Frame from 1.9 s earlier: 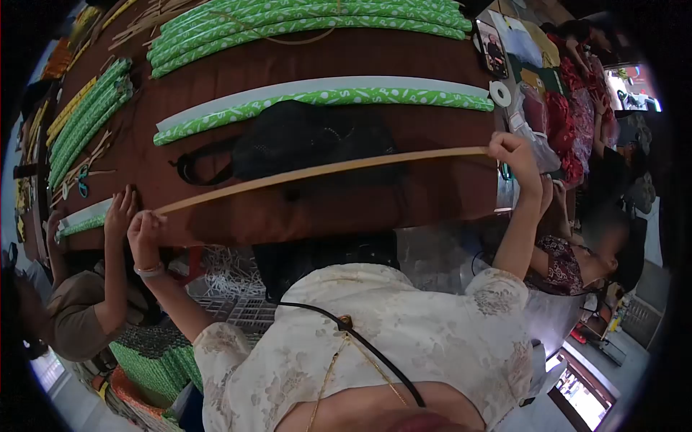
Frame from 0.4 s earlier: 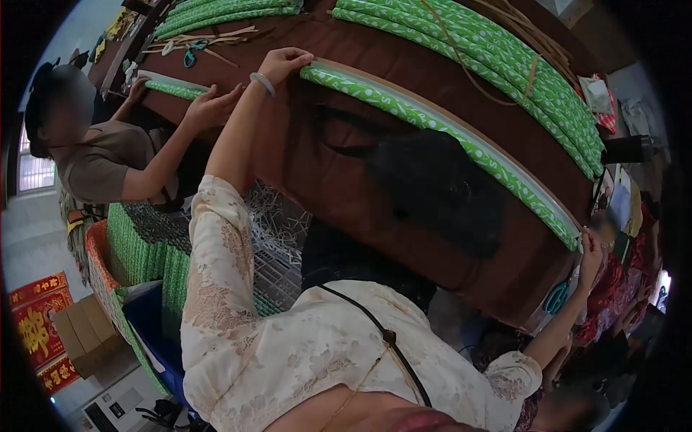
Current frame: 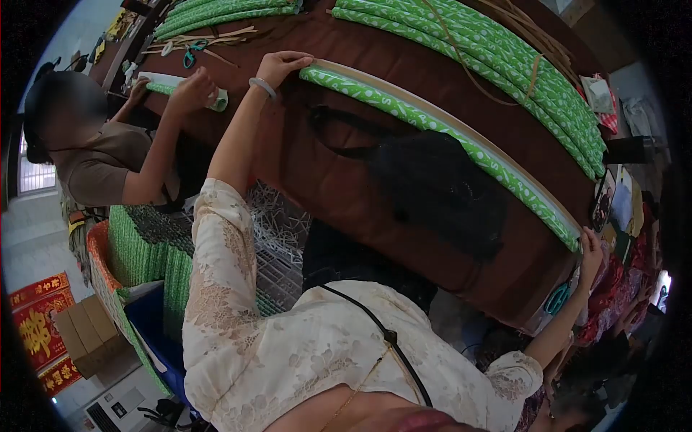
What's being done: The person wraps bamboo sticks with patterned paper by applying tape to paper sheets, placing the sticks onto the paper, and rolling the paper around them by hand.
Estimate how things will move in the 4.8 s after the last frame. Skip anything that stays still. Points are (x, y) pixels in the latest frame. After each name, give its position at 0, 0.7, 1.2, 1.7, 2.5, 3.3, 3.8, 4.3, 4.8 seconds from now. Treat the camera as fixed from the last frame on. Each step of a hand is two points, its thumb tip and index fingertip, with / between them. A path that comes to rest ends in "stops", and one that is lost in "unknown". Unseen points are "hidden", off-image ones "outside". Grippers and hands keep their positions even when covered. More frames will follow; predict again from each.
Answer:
flat bamboo stick: (467, 130) (463, 129) (463, 129) (468, 131) (482, 144) stops

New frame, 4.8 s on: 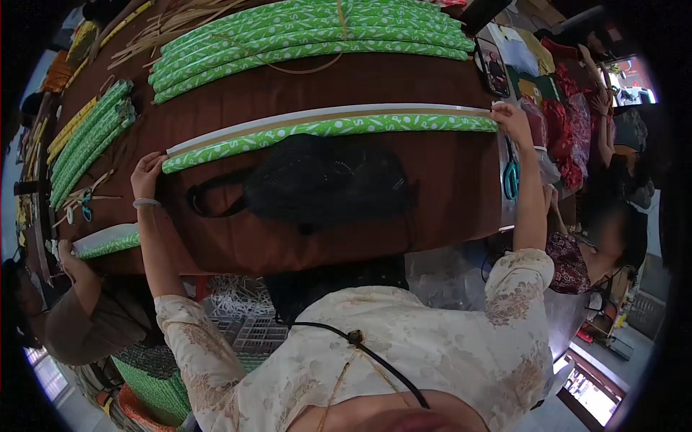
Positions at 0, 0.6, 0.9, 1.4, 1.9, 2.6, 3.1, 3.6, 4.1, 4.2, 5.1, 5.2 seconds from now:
flat bamboo stick: (331, 114) (328, 115) (328, 117) (328, 117) (327, 116) (314, 117) (313, 117) (322, 117) (322, 117) (326, 116) (334, 114) (334, 115)

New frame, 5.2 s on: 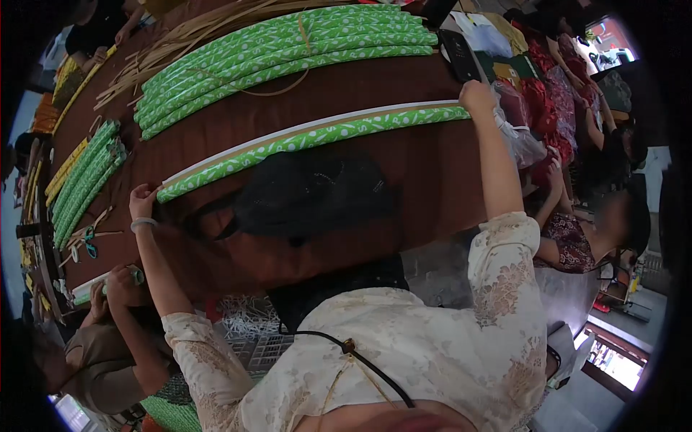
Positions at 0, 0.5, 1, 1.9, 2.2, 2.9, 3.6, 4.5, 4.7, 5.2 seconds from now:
flat bamboo stick: (309, 129) (311, 126) (300, 130) (265, 149) (269, 146) (254, 149) (265, 150) (276, 145) (283, 136) (297, 134)
green patterned paper roll: (314, 137) (314, 137) (308, 132) (287, 141) (291, 139) (290, 135) (299, 139) stops
curved bamboo strip: (264, 94) (264, 94) (264, 94) (264, 94) (264, 94) (264, 94) (160, 31) hidden hidden hidden
left hand: (156, 187)/(145, 186) (156, 188)/(148, 186) (191, 194)/(191, 186) (201, 194)/(194, 180) (202, 193)/(196, 180) (202, 193)/(195, 181) (203, 196)/(195, 185) (202, 195)/(196, 181) (203, 187)/(196, 173) (203, 188)/(198, 171)
right hand: (468, 92)/(469, 93) (484, 103)/(482, 99) (463, 118)/(461, 104) (406, 134)/(408, 116) (406, 128)/(408, 118) (256, 151)/(255, 151) (215, 17)/(215, 12) (389, 140)/(386, 123) (387, 132)/(385, 115) (392, 134)/(385, 117)

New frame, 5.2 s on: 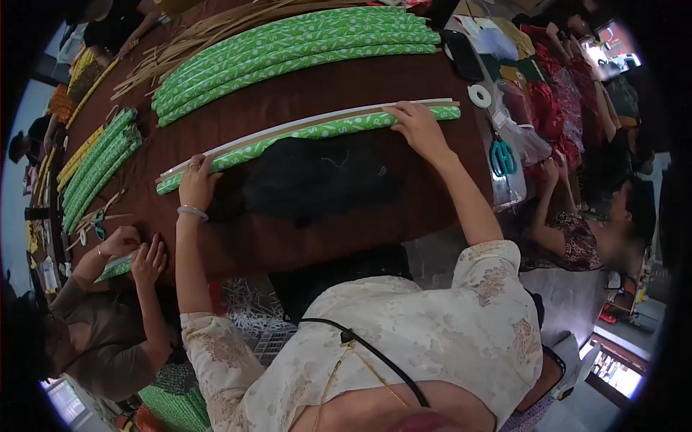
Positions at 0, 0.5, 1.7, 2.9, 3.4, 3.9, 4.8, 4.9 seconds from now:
green patterned paper roll: (308, 132) (297, 135) (255, 146) (277, 189) (303, 221) (341, 206) (334, 212) (332, 216)
left hand: (215, 173)/(211, 156) (215, 173)/(209, 159) (224, 167)/(208, 145) (237, 233)/(235, 247) (271, 271)/(270, 283) (283, 291)/(293, 305) stops
right hand: (396, 126)/(389, 109) (395, 124)/(389, 109) (350, 128)/(334, 112) (347, 118)/(339, 117) (304, 230)/(296, 185) (350, 197)/(345, 160) (390, 154)/(383, 124) (384, 163)/(377, 131)

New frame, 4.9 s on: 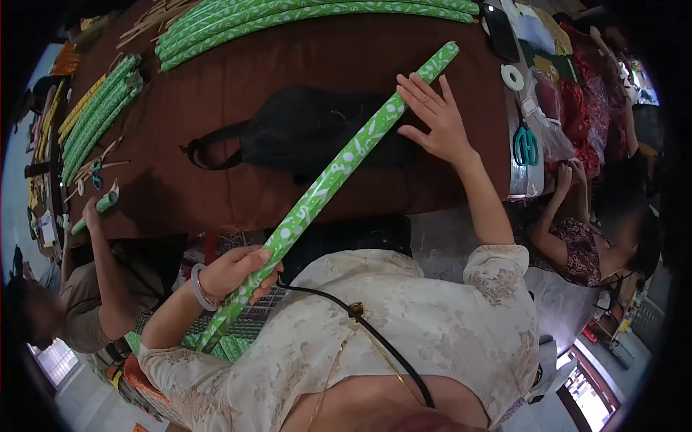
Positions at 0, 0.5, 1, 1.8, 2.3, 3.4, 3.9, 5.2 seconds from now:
flat bamboo stick: hidden hidden hidden hidden hidden (198, 239) (208, 244) (216, 203)
green patterned paper roll: (335, 175) (336, 181) (341, 182) (310, 218) (298, 242) (221, 244) (228, 253) (235, 210)
left hand: (267, 251)/(277, 271) (266, 259)/(279, 282) (271, 263)/(284, 282) (273, 262)/(284, 284) (282, 260)/(293, 285) (235, 268)/(219, 247) (242, 272)/(224, 247) (323, 332)/(307, 332)
right hand: (401, 126)/(399, 89) (411, 131)/(405, 123) (411, 98)/(429, 89) (350, 183)/(317, 182) (335, 282)/(311, 295) (243, 245)/(214, 220) (238, 249)/(207, 232) (253, 215)/(229, 203)

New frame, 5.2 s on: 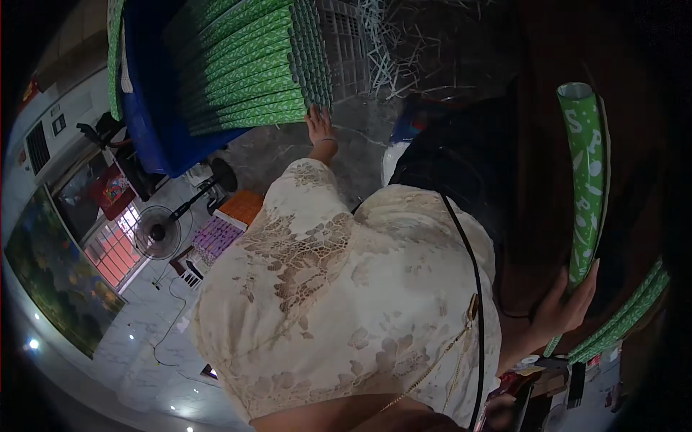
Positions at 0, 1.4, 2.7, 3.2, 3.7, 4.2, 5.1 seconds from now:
green patterned paper roll: (586, 238) (586, 236) (605, 303) (595, 303) (589, 286) (591, 308) (601, 201)
left hand: (327, 127)/(323, 107) (320, 102)/(325, 90) (600, 301)/(649, 257) (599, 277)/(628, 236) (578, 270)/(607, 239) (575, 276)/(605, 264) (571, 231)/(590, 217)
right hand: (571, 268)/(595, 258) (571, 269)/(597, 263) (580, 311)/(613, 321) (574, 303)/(614, 316) (574, 283)/(622, 287) (566, 325)/(639, 321) (585, 230)/(662, 196)

